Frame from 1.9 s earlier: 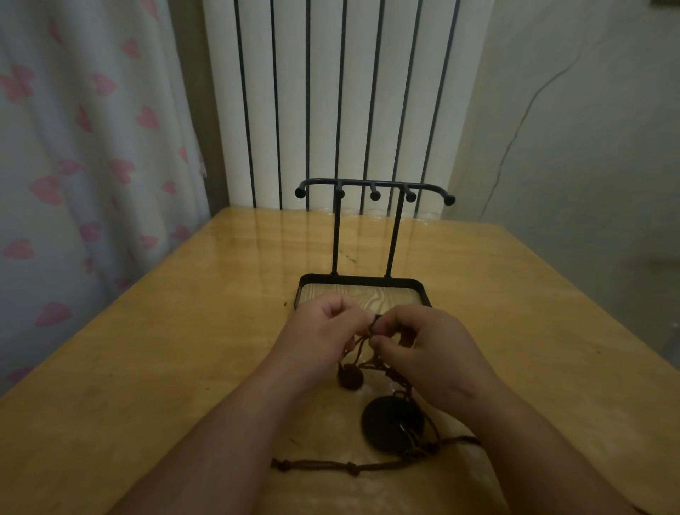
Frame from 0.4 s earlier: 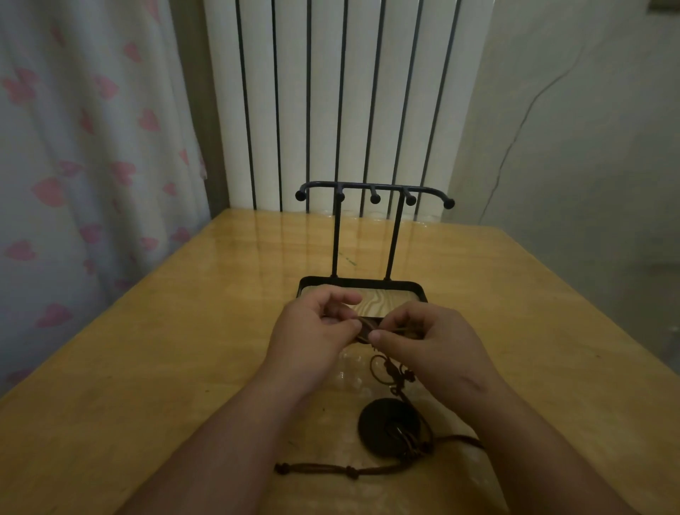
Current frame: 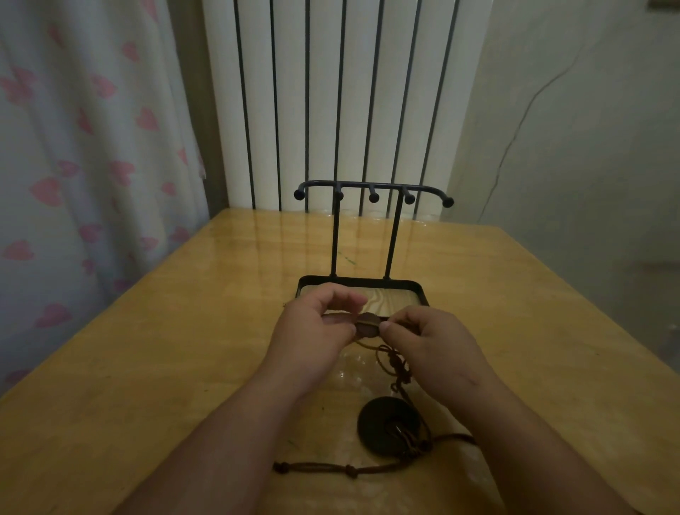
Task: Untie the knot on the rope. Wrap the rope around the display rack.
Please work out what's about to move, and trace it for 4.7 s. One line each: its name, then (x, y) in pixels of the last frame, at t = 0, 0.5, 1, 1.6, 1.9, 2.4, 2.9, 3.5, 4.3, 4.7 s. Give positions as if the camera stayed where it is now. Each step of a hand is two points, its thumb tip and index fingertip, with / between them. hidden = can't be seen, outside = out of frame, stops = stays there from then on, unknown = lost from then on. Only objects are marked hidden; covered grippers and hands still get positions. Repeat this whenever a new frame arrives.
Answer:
brown cord necklace with dark ring pendant: (395, 380) (394, 380) (391, 377) (366, 392) (365, 391) (368, 388) (359, 377) (364, 378) (381, 382) (383, 385)
left hand: (357, 326)/(369, 299) (353, 317)/(367, 300) (345, 306)/(364, 307) (371, 310)/(379, 332) (372, 326)/(388, 346) (377, 348)/(398, 354) (354, 306)/(369, 300) (331, 288)/(341, 282) (346, 290)/(336, 304) (373, 326)/(376, 329)
right hand: (380, 317)/(377, 330) (403, 300)/(387, 322) (428, 296)/(416, 279) (483, 274)/(473, 262) (463, 280)/(453, 270) (425, 303)/(412, 286) (397, 321)/(385, 310) (356, 354)/(349, 333) (389, 322)/(373, 305) (392, 321)/(380, 307)

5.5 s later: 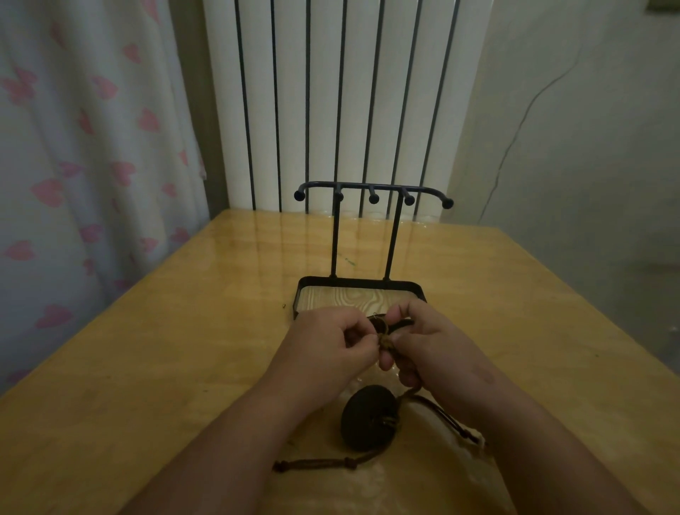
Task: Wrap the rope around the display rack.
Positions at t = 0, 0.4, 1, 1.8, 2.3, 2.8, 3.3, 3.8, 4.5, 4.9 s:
brown cord necklace with dark ring pendant: (380, 382) (380, 384) (378, 377) (374, 371) (372, 371) (370, 365) (365, 364) (363, 359) (365, 362) (366, 375)
left hand: (380, 334)/(386, 343) (378, 338)/(388, 344) (360, 319)/(368, 334) (357, 321)/(363, 337) (357, 315)/(371, 317) (343, 305)/(356, 307) (343, 308)/(352, 295) (338, 315)/(362, 312) (368, 318)/(381, 323) (371, 322)/(382, 329)
right hand: (391, 333)/(378, 322) (389, 339)/(382, 327) (385, 323)/(371, 326) (390, 323)/(382, 314) (381, 312)/(371, 326) (397, 313)/(389, 324) (374, 321)/(371, 333) (415, 302)/(419, 308) (432, 297)/(415, 315) (367, 329)/(365, 314)

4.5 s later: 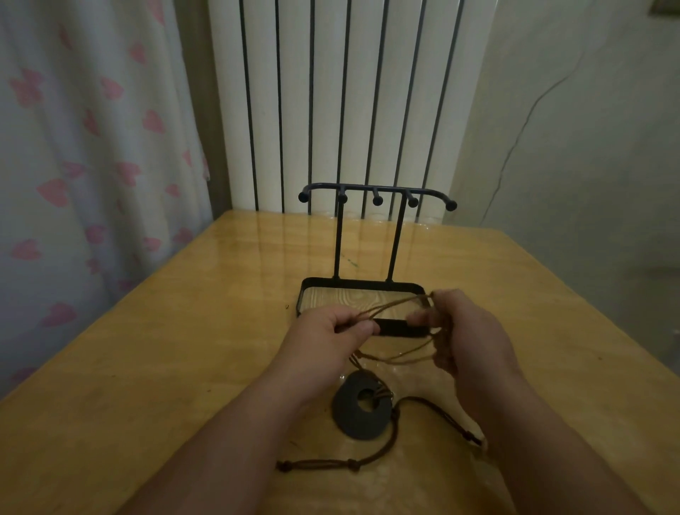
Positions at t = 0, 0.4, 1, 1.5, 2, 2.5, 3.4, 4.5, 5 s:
left hand: (372, 319)/(384, 324) (374, 323)/(386, 330) (347, 312)/(362, 309) (359, 314)/(375, 309) (359, 308)/(371, 299) (365, 311)/(371, 313) (352, 322)/(368, 289) (373, 328)/(374, 330) (373, 332)/(372, 336)
right hand: (436, 298)/(419, 316) (370, 330)/(369, 315) (433, 284)/(411, 292) (432, 286)/(419, 281) (367, 329)/(369, 315) (385, 340)/(384, 331) (393, 335)/(379, 332) (379, 328)/(372, 328) (375, 331)/(369, 335)

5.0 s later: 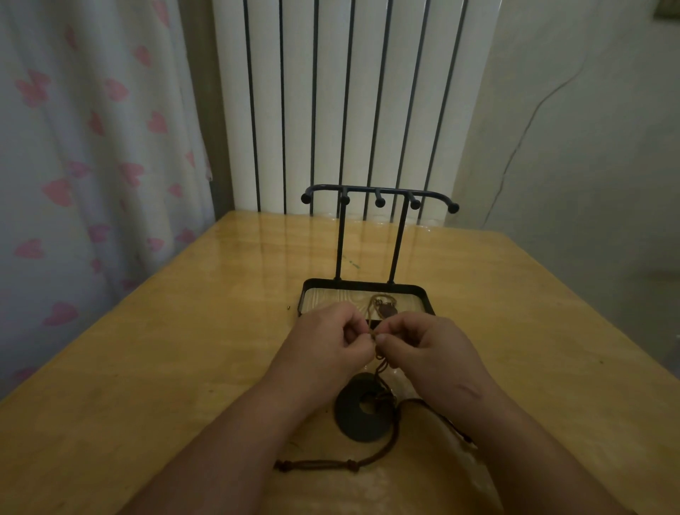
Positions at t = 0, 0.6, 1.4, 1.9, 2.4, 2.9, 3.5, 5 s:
brown cord necklace with dark ring pendant: (378, 370) (370, 370) (368, 377) (366, 380) (365, 374) stops
left hand: (374, 334)/(374, 338) (374, 340)/(374, 342) (368, 356)/(372, 356) (365, 354)/(367, 358) (363, 347)/(368, 351) (361, 343)/(368, 351) (363, 331)/(370, 347) (364, 329)/(370, 346)
right hand: (376, 332)/(370, 337) (374, 340)/(367, 337) (360, 356)/(366, 354) (356, 356)/(367, 358) (359, 348)/(366, 351) (361, 346)/(369, 350) (369, 334)/(371, 342) (369, 332)/(371, 341)

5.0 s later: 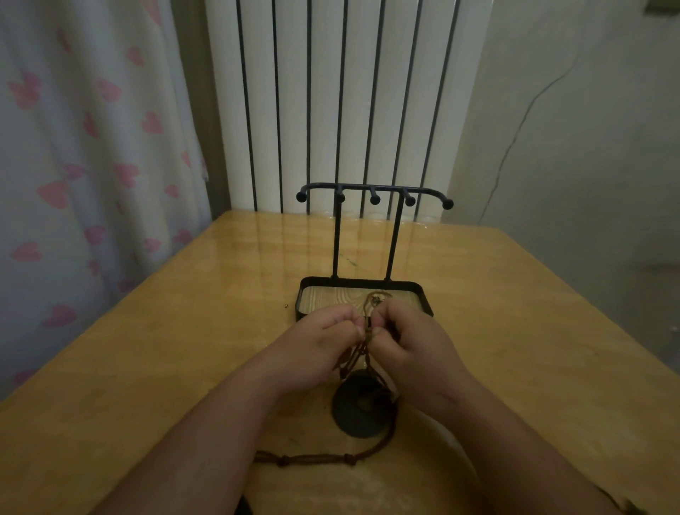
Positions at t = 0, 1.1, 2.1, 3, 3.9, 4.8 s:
left hand: (361, 326)/(367, 342) (364, 332)/(369, 346) (364, 329)/(369, 340) (362, 319)/(363, 332) (363, 315)/(367, 326) (364, 320)/(373, 333)
right hand: (365, 328)/(367, 337) (362, 336)/(368, 338) (365, 329)/(363, 330) (368, 323)/(361, 324) (364, 323)/(366, 286) (378, 323)/(373, 316)

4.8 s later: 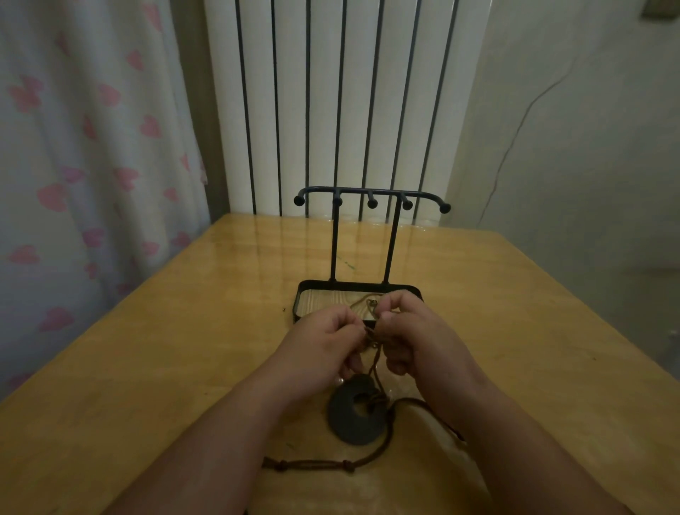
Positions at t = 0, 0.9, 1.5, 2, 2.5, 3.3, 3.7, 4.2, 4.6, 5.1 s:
brown cord necklace with dark ring pendant: (372, 370) (365, 353) (365, 349) (366, 349) (363, 355) (362, 351) (367, 343) (367, 346) (366, 352) (383, 345)
left hand: (361, 324)/(370, 338) (349, 316)/(358, 329) (335, 310)/(346, 319) (332, 304)/(345, 310) (350, 312)/(356, 318) (339, 302)/(348, 307) (336, 311)/(345, 313) (336, 304)/(346, 311) (345, 302)/(359, 307) (334, 295)/(346, 290)
right hand: (375, 327)/(370, 320) (394, 314)/(377, 301) (400, 317)/(395, 310) (404, 304)/(394, 315) (348, 343)/(370, 316) (393, 313)/(387, 318) (431, 288)/(414, 292) (441, 282)/(418, 286) (401, 309)/(407, 293) (402, 302)/(386, 314)

